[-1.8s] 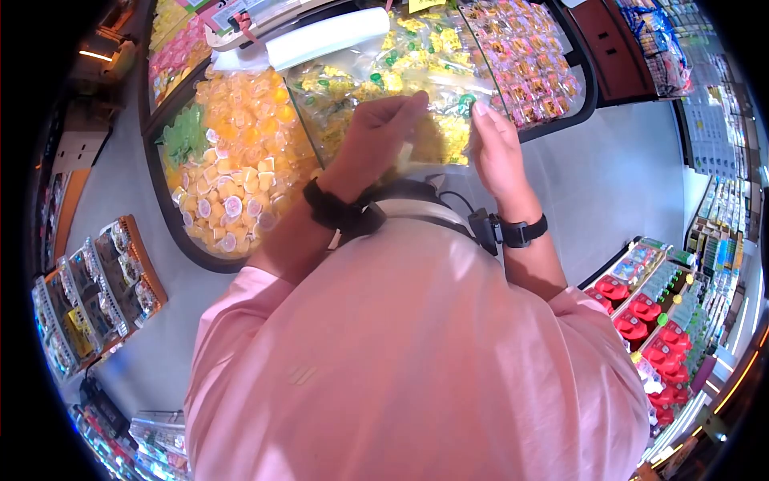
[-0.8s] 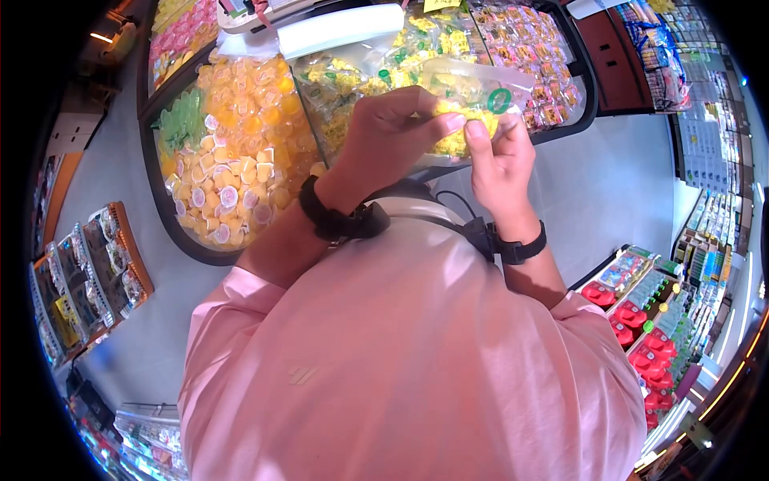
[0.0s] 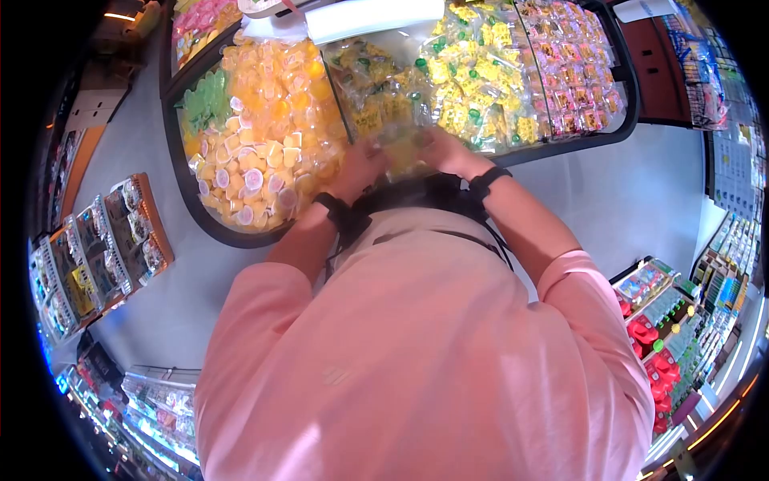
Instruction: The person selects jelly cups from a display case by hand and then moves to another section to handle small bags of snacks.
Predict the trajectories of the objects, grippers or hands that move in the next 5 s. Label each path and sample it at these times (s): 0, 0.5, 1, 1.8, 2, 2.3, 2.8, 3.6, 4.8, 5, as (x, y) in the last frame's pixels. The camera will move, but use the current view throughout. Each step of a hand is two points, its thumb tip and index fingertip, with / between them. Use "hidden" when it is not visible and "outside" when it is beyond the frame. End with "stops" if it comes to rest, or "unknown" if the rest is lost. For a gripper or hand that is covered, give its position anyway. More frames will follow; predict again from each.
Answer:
clear snack bag with yellow label: (400, 147) (428, 148) (426, 150) hidden hidden hidden hidden hidden hidden hidden
clear snack bag with yellow label: hidden hidden (412, 153) (430, 150) (430, 149) (433, 145) (425, 151) (459, 142) stops
left hand: (390, 153)/(388, 144) (404, 159)/(416, 136) (388, 152)/(377, 129) (406, 140)/(403, 143) (407, 144)/(401, 149) (409, 143)/(407, 142) (412, 154)/(408, 151) (415, 170)/(404, 172) (410, 142)/(404, 148) (387, 163)/(363, 157)
right hand: (414, 152)/(421, 145) (463, 145)/(461, 135) (478, 118)/(467, 98) (515, 92)/(504, 74) (498, 103)/(482, 88) (460, 123)/(440, 113) (469, 146)/(451, 122) (480, 106)/(476, 87) (483, 107)/(470, 100) (486, 108)/(476, 100)

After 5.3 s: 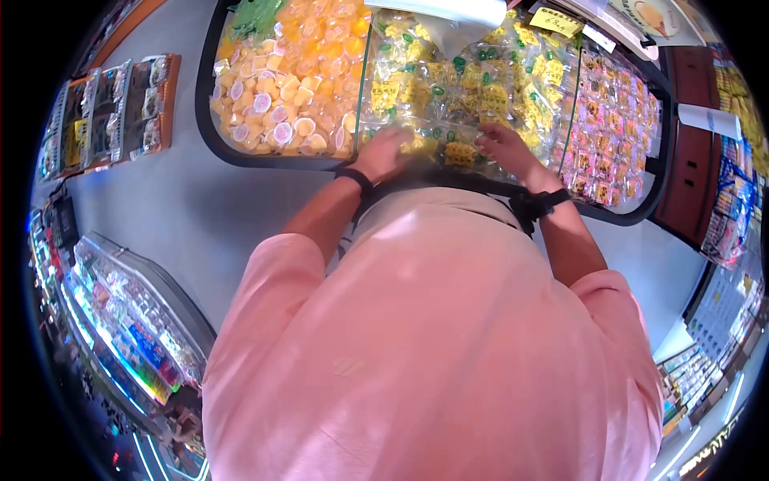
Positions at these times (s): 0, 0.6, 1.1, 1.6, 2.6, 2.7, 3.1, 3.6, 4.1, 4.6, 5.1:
left hand: (408, 157)/(410, 139) (386, 150)/(398, 132) (376, 149)/(378, 145) (443, 160)/(448, 151) (452, 162)/(463, 141) (451, 162)/(458, 141) (486, 174)/(495, 163) (484, 168)/(497, 157) (500, 186)/(498, 157) (502, 202)/(493, 176) (500, 188)/(505, 166)
right hand: (481, 139)/(479, 129) (466, 163)/(466, 154) (526, 162)/(526, 156) (554, 183)/(554, 172) (508, 145)/(509, 142) (494, 148)/(503, 133) (497, 166)/(505, 164) (493, 164)/(492, 165) (536, 123)/(546, 107) (536, 116)/(544, 104) (533, 114)/(539, 106)

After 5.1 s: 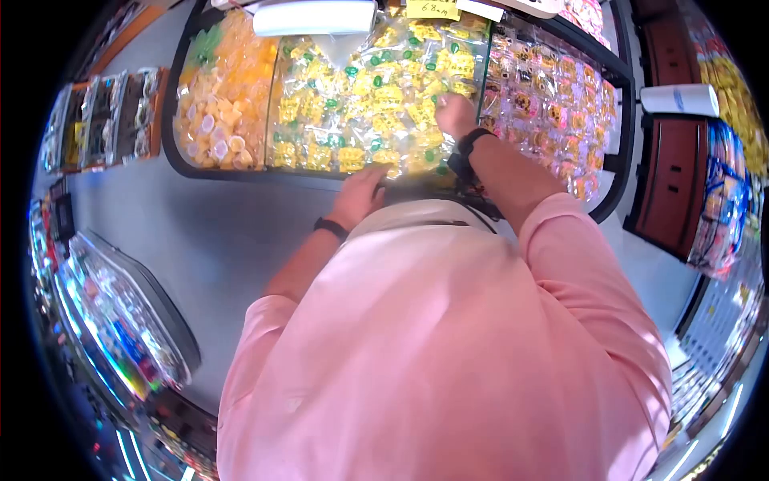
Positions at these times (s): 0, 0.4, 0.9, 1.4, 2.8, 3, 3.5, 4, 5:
clear snack bag with yellow label: (425, 113) (429, 151) (414, 157) (417, 162) (385, 158) (385, 158) (385, 158) (385, 158) hidden
clear snack bag with yellow label: hidden hidden hidden (432, 128) (418, 138) (418, 155) (414, 167) hidden hidden
clear snack bag with yellow label: hidden hidden hidden hidden hidden hidden hidden (446, 115) (419, 97)
left hand: (382, 191)/(387, 167) (370, 177)/(380, 159) (378, 176)/(392, 164) (402, 192)/(399, 166) (365, 191)/(374, 177) (362, 185)/(370, 174) (356, 187)/(362, 177) (388, 187)/(386, 170) (372, 144)/(378, 132)
right hand: (432, 112)/(444, 103) (445, 136)/(439, 134) (431, 182)/(425, 158) (436, 175)/(439, 162) (440, 143)/(437, 135) (443, 167)/(436, 166) (408, 177)/(406, 170) (431, 197)/(414, 177) (442, 97)/(439, 100)

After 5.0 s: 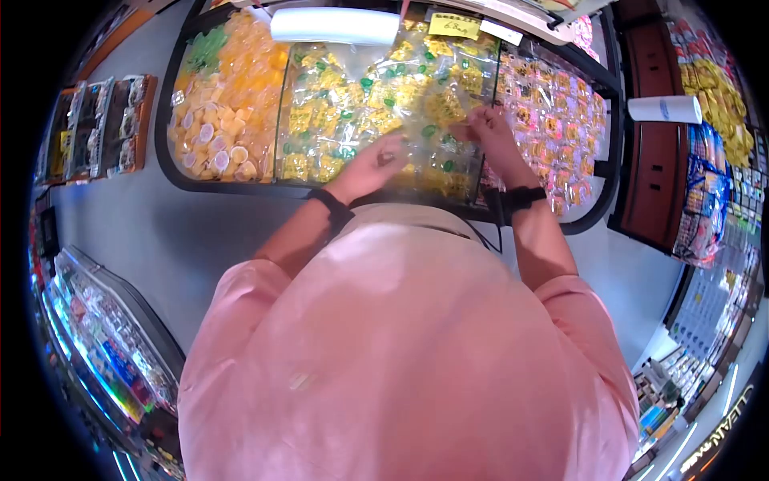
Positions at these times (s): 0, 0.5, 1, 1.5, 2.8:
clear snack bag with yellow label: (442, 113) (397, 166) (368, 160) (370, 170) hidden
left hand: (398, 158)/(402, 146) (378, 152)/(382, 157) (347, 152)/(344, 135) (351, 175)/(374, 164) (420, 211)/(434, 195)
right hand: (469, 115)/(464, 117) (467, 188)/(461, 186) (430, 171)/(429, 166) (380, 185)/(381, 168) (670, 282)/(669, 262)

